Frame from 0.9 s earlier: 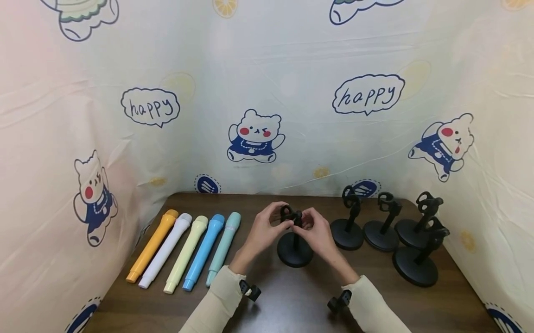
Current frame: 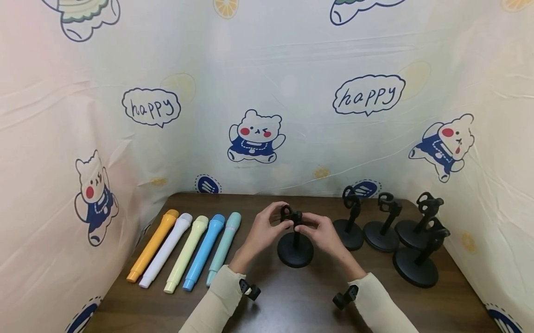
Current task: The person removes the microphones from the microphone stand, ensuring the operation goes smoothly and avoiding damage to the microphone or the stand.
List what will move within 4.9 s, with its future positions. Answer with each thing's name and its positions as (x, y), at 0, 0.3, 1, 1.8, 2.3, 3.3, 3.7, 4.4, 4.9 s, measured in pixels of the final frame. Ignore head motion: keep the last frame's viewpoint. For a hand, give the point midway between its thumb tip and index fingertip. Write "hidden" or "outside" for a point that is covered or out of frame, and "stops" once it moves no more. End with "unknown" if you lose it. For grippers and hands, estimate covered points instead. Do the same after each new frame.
black microphone stand: (295, 239) (296, 239) (296, 238) (296, 239) (295, 239) (302, 241) (307, 243) (321, 246) (335, 247)
left hand: (283, 214) (283, 215) (282, 215) (283, 214) (283, 214) (285, 218) (274, 216) (260, 216) (257, 219)
right hand: (287, 223) (287, 223) (288, 221) (287, 222) (287, 224) (295, 225) (301, 226) (316, 228) (332, 229)

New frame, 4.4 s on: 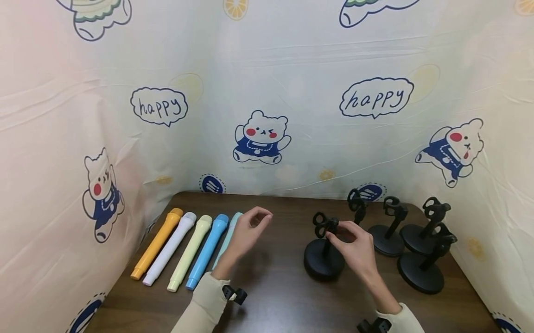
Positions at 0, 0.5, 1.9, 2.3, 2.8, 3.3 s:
black microphone stand: (325, 248) (339, 250) (380, 257) stops
right hand: (321, 230) (337, 232) (384, 237) (390, 239) stops

